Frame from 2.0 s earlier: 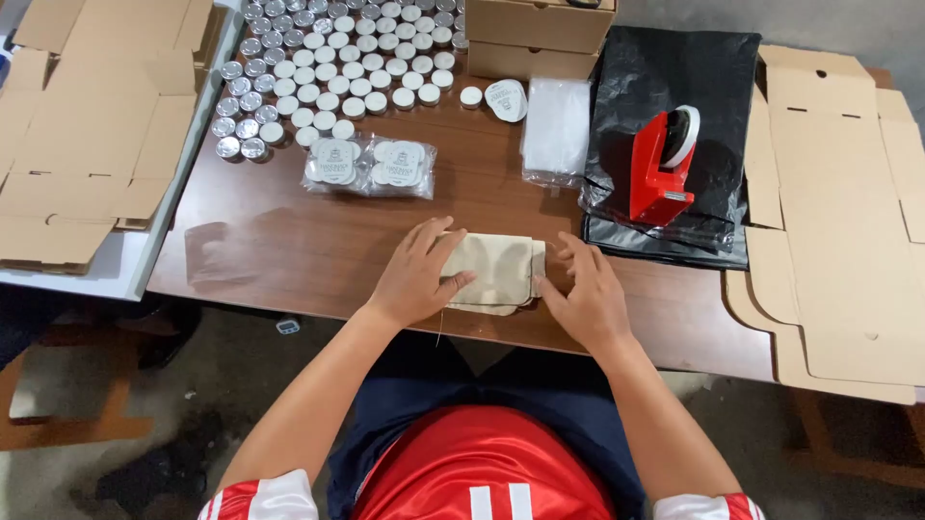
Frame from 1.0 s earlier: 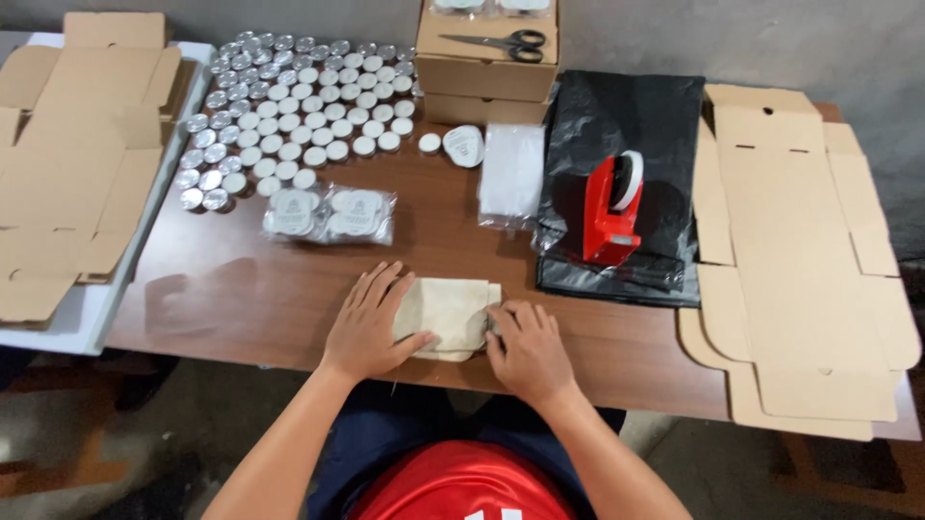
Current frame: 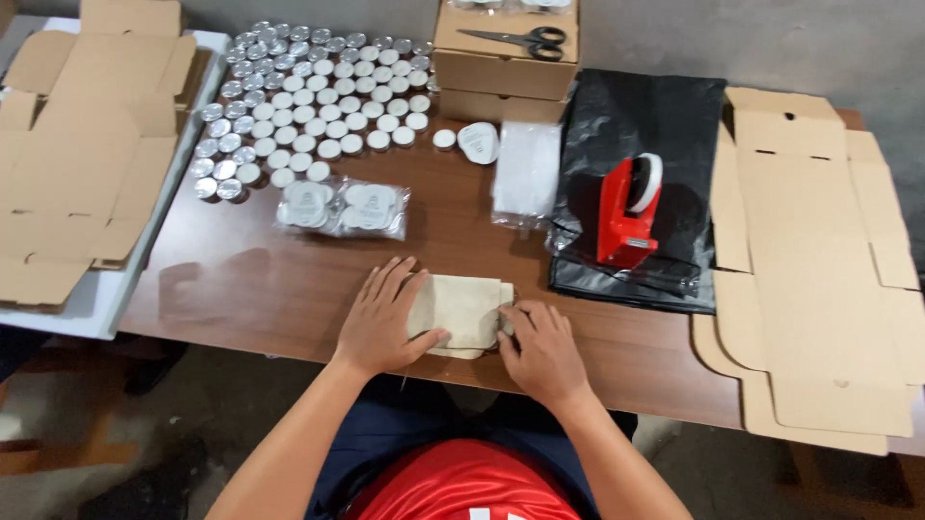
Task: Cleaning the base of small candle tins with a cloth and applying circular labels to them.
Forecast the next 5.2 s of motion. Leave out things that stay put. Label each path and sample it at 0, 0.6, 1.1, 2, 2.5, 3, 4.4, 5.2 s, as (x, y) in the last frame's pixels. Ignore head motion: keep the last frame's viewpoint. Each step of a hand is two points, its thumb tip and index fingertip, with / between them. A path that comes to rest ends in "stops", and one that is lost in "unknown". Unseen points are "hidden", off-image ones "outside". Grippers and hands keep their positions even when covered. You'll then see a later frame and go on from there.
white tealight candle in silver tin: (444, 139) (444, 143) (443, 218) (456, 305) (453, 299) (456, 305) (457, 295) (457, 294)
right hand: (502, 334)/(503, 312) (441, 158)/(443, 137) (435, 232)/(433, 200) (448, 317)/(450, 296) (450, 314)/(444, 288) (452, 320)/(452, 298) (451, 301)/(449, 282) (448, 310)/(454, 284)

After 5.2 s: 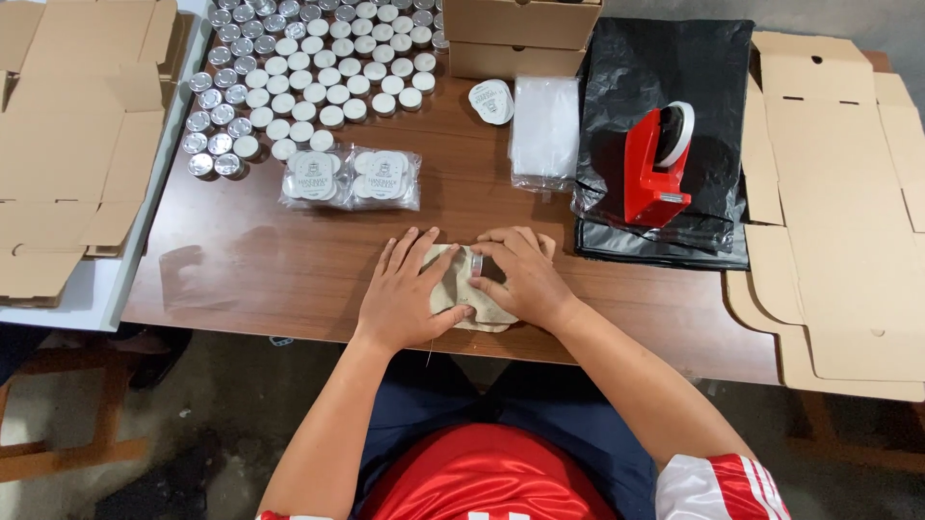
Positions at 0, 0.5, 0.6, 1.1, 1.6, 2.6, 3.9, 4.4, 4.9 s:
white tealight candle in silver tin: (477, 264) (472, 271) (474, 268) (476, 268) (470, 278) (479, 287) (475, 278) stops
right hand: (469, 281)/(474, 253) (466, 290)/(467, 261) (467, 285)/(470, 256) (472, 268)/(470, 261) (461, 293)/(459, 272) (480, 297)/(463, 281) (465, 300)/(478, 261) (464, 301)/(466, 258) (473, 294)/(465, 266)

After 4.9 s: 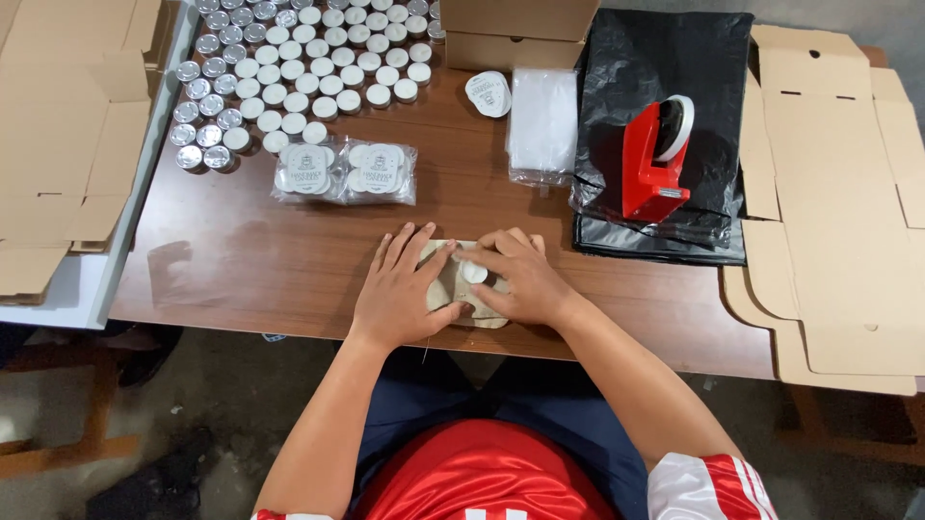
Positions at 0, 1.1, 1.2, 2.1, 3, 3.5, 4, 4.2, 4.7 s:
right hand: (472, 289)/(463, 261) (460, 287)/(473, 262) (458, 285)/(476, 262) (453, 284)/(477, 261) (455, 286)/(475, 261) (450, 297)/(463, 254) (462, 291)/(461, 260) (458, 285)/(471, 260) (457, 285)/(475, 264)

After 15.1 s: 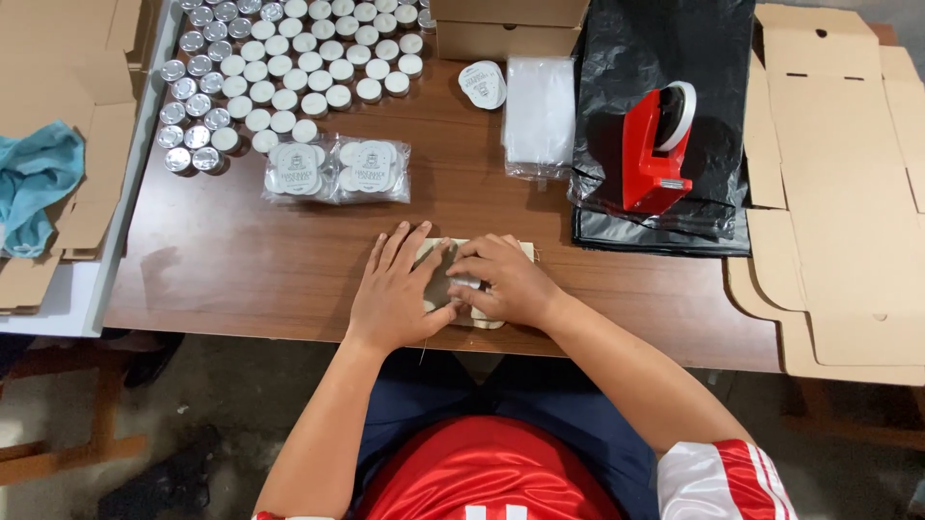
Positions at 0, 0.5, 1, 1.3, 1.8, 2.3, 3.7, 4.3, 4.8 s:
white tealight candle in silver tin: (464, 282) (466, 274) (471, 273) (470, 274) (471, 260) (465, 272) (514, 238) (524, 276) (698, 283)
right hand: (451, 291)/(451, 273) (459, 282)/(447, 267) (454, 281)/(460, 262) (458, 288)/(460, 263) (463, 272)/(461, 249) (455, 289)/(463, 260) (534, 231)/(499, 213) (513, 288)/(511, 259) (694, 286)/(700, 277)

